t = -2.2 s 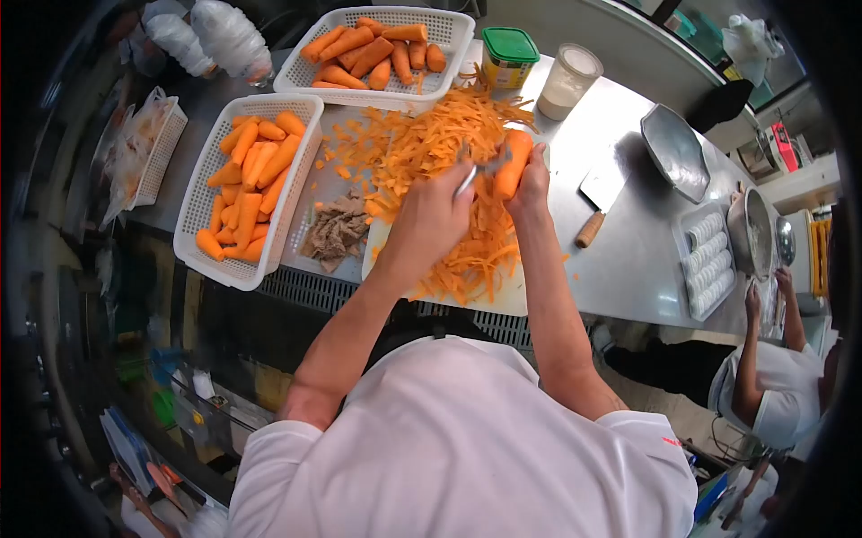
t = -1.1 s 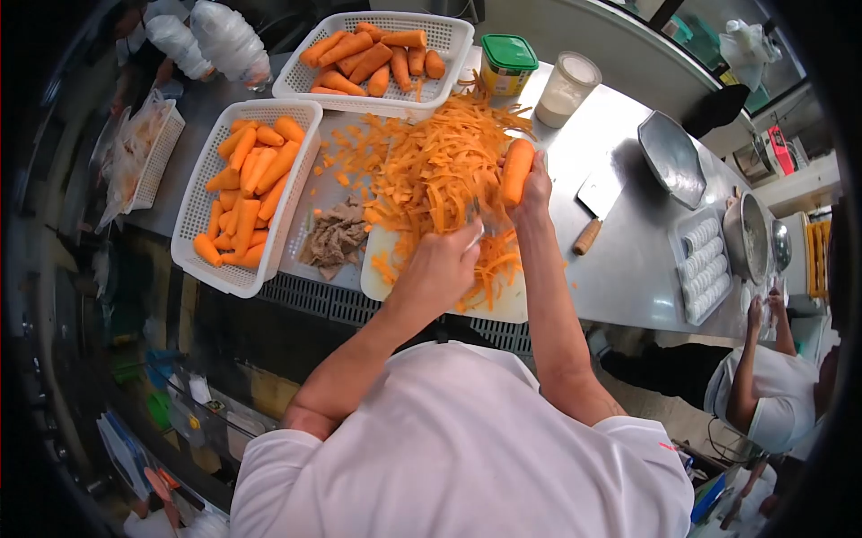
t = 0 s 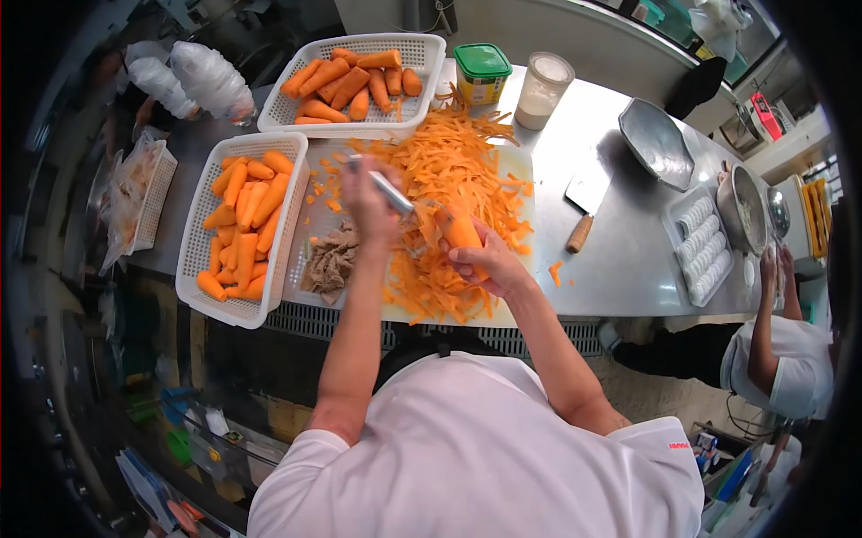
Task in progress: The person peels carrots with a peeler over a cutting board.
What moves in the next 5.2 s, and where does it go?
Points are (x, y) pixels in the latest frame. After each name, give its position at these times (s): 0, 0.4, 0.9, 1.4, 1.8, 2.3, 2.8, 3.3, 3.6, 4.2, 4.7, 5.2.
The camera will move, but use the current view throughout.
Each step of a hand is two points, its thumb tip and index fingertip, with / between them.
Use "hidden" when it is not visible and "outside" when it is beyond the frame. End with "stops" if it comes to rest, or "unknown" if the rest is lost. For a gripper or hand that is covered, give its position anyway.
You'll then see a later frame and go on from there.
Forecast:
metal Y-shaped peeler: (400, 200) (435, 192) (444, 203) (444, 198) (415, 179) (436, 199) (452, 194) (413, 168) (444, 188) (440, 179) (430, 176) (366, 244)
thick orange carrot: (463, 241) (478, 243) (468, 235) (467, 233) (476, 227) (466, 240) (474, 240) (481, 238) (478, 234) (479, 242) (479, 229) (325, 182)
left hand: (363, 155)/(375, 164) (410, 140)/(418, 150) (394, 140)/(404, 151) (420, 142)/(428, 156) (379, 138)/(390, 148) (414, 143)/(420, 158) (423, 137)/(432, 151) (389, 125)/(397, 139) (417, 128)/(424, 143) (410, 128)/(421, 144) (388, 132)/(400, 145) (323, 214)/(334, 221)
right hand: (456, 252)/(449, 225) (474, 265)/(464, 230) (465, 264)/(458, 226) (464, 265)/(466, 229) (476, 258)/(480, 220) (456, 262)/(459, 220) (473, 265)/(479, 226) (475, 260)/(483, 221) (480, 259)/(485, 217) (472, 257)/(475, 229) (469, 250)/(483, 211) (325, 174)/(336, 159)

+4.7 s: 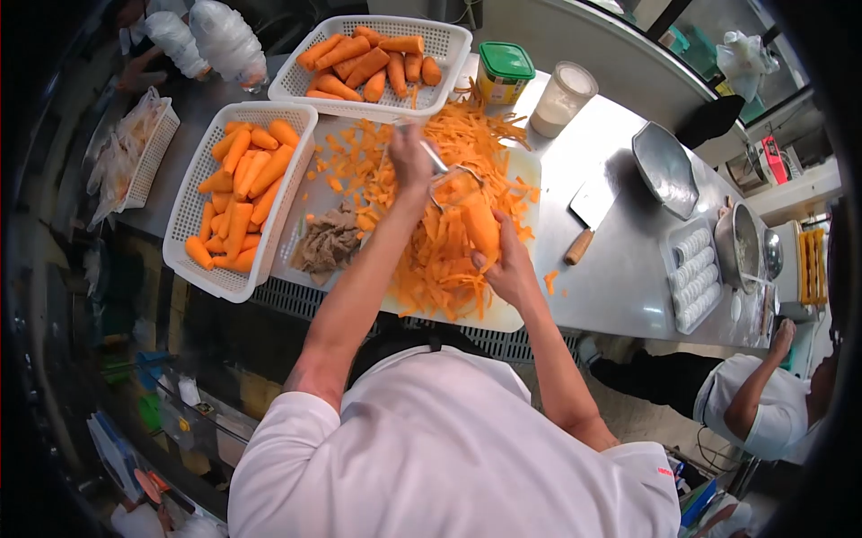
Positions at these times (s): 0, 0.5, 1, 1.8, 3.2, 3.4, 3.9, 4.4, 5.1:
metal Y-shaped peeler: (442, 168) (365, 229) (366, 242) (390, 155) (466, 169) (455, 218) (451, 236) (459, 168) (461, 252)
thick orange carrot: (482, 229) (331, 160) (249, 131) stops
tapered orange carrot: (376, 86) (376, 86) (370, 83) (491, 95) (485, 181) (493, 174) (498, 174) (488, 177) (507, 172)
left hand: (406, 118)/(416, 132) (324, 193)/(335, 202) (343, 243)/(342, 247) (386, 178)/(385, 146) (462, 197)/(463, 169) (452, 251)/(454, 224) (447, 255)/(451, 228) (456, 190)/(455, 165) (451, 267)/(455, 245)
right hand: (473, 249)/(491, 212) (338, 152)/(349, 137) (370, 80)/(378, 67) (510, 69)/(485, 69) (518, 153)/(482, 147) (528, 154)/(493, 145) (529, 153)/(496, 147) (521, 153)/(484, 147) (538, 156)/(506, 144)

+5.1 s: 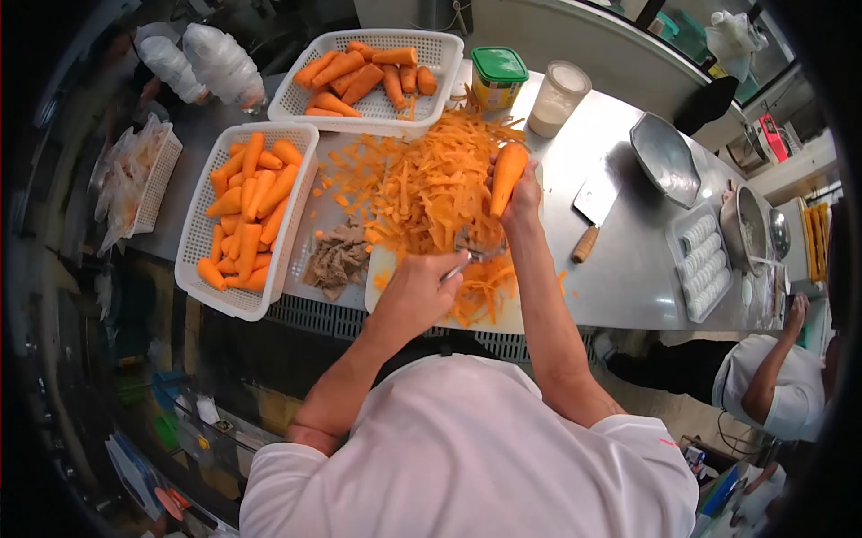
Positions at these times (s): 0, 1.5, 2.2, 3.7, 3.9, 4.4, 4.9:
metal Y-shaped peeler: (467, 260) (461, 167) (462, 211) (438, 205) (443, 193) (427, 176) (442, 184)
tapered orange carrot: (508, 176) (490, 183) (500, 180) (463, 244) (471, 235) (476, 242) (469, 240)
left hand: (459, 274)/(461, 253) (461, 192)/(459, 170) (458, 236)/(456, 208) (419, 153)/(432, 157) (427, 145)/(439, 157) (413, 140)/(419, 155) (428, 145)/(425, 159)
right hand: (537, 159)/(504, 149) (516, 153)/(483, 154) (529, 154)/(497, 149) (453, 267)/(448, 240) (463, 256)/(459, 225) (472, 275)/(468, 235) (470, 270)/(480, 227)

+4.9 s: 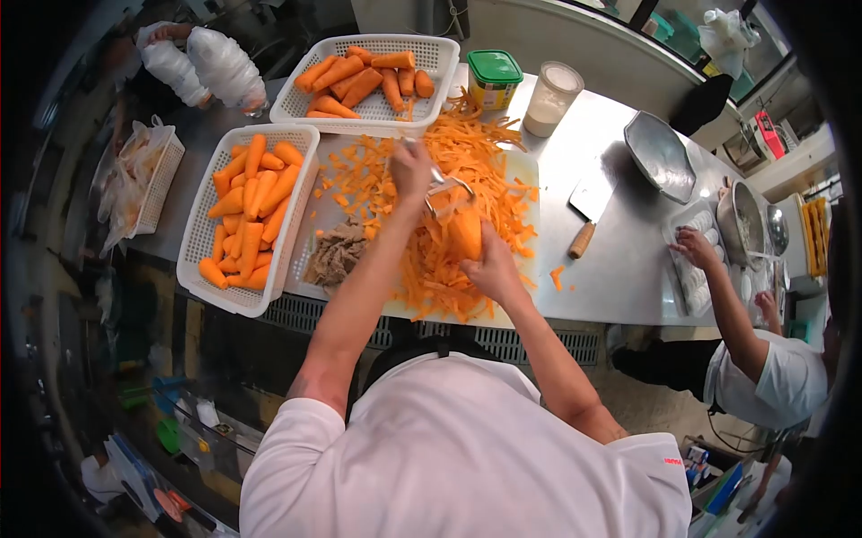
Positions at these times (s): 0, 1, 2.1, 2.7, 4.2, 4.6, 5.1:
metal Y-shaped peeler: (439, 180) (451, 196) (424, 170) (426, 173) (367, 264) (354, 273) (362, 285)
tapered orange carrot: (466, 234) (463, 237) (466, 237) (472, 243) (333, 169) (272, 174) (272, 174)
left hand: (425, 142)/(423, 156) (432, 145)/(421, 150) (407, 133)/(398, 137) (403, 133)/(390, 136) (338, 234)/(332, 239) (329, 267)/(332, 271) (360, 300)/(351, 285)
right hand: (467, 263)/(476, 221) (458, 258)/(469, 216) (462, 257)/(478, 214) (476, 261)/(487, 226) (333, 160)/(339, 143) (356, 103)/(358, 96) (331, 118)/(349, 123)

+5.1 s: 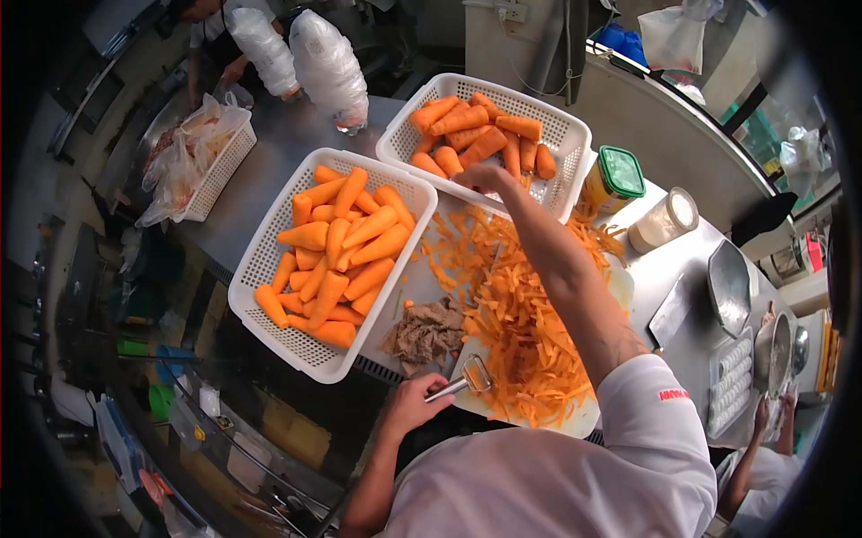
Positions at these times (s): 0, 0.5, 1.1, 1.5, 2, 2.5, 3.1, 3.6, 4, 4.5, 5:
metal Y-shaped peeler: (458, 385) (477, 345) (591, 368) (602, 367) (590, 398) (607, 374) (628, 320) (627, 325) (625, 324) (615, 351) (599, 386)
long orange carrot: (451, 164) (577, 222) (654, 289) (643, 303) (638, 312) (630, 313) (614, 323) (616, 322) (611, 322) (615, 315) (622, 314)
left hand: (453, 400)/(445, 380) (472, 367)/(469, 339) (577, 393)/(592, 369) (587, 385)/(600, 363) (581, 410)/(590, 388) (588, 407)/(598, 387) (615, 346)/(618, 321) (618, 353)/(623, 329) (614, 350)/(619, 325) (604, 378)/(608, 355) (591, 402)/(599, 378)
right hand: (451, 178)/(466, 187) (606, 204)/(568, 197) (681, 283)/(655, 265) (674, 291)/(646, 273) (671, 299)/(642, 281) (658, 303)/(633, 287) (647, 302)/(619, 289) (645, 303)/(619, 291) (641, 301)/(615, 289) (638, 297)/(618, 285) (650, 301)/(626, 283)

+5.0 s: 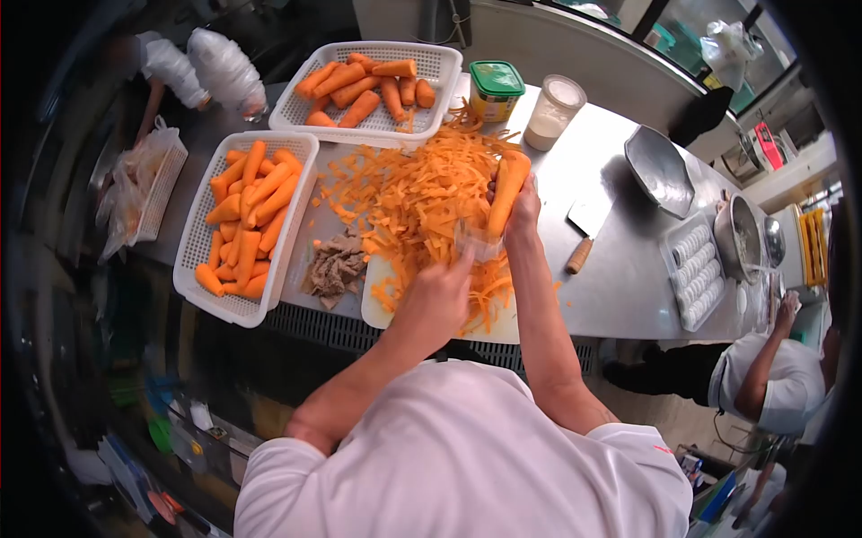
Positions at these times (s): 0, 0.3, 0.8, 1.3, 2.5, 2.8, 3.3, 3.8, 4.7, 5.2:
metal Y-shaped peeler: (471, 252) (479, 176) (488, 204) (483, 257) (495, 230) (496, 183) (500, 192) (416, 241) (467, 206) (472, 206)
long orange carrot: (506, 194) (496, 201) (508, 199) (520, 200) (519, 199) (510, 208) (511, 200) (523, 218) (479, 256) (480, 253)
left hand: (468, 270)/(469, 243) (477, 204)/(474, 177) (484, 236)/(486, 209) (480, 279)/(483, 255) (491, 257)/(493, 234) (494, 201)/(492, 183) (491, 212)/(492, 190) (387, 236)/(390, 229) (453, 149)/(458, 158) (464, 153)/(465, 166)
right hand: (535, 175)/(503, 164) (528, 172)/(493, 163) (540, 175)/(507, 166) (551, 183)/(520, 175) (550, 183)/(518, 172) (543, 181)/(508, 173) (542, 178)/(507, 172) (536, 203)/(518, 196) (474, 279)/(492, 234) (486, 279)/(496, 243)

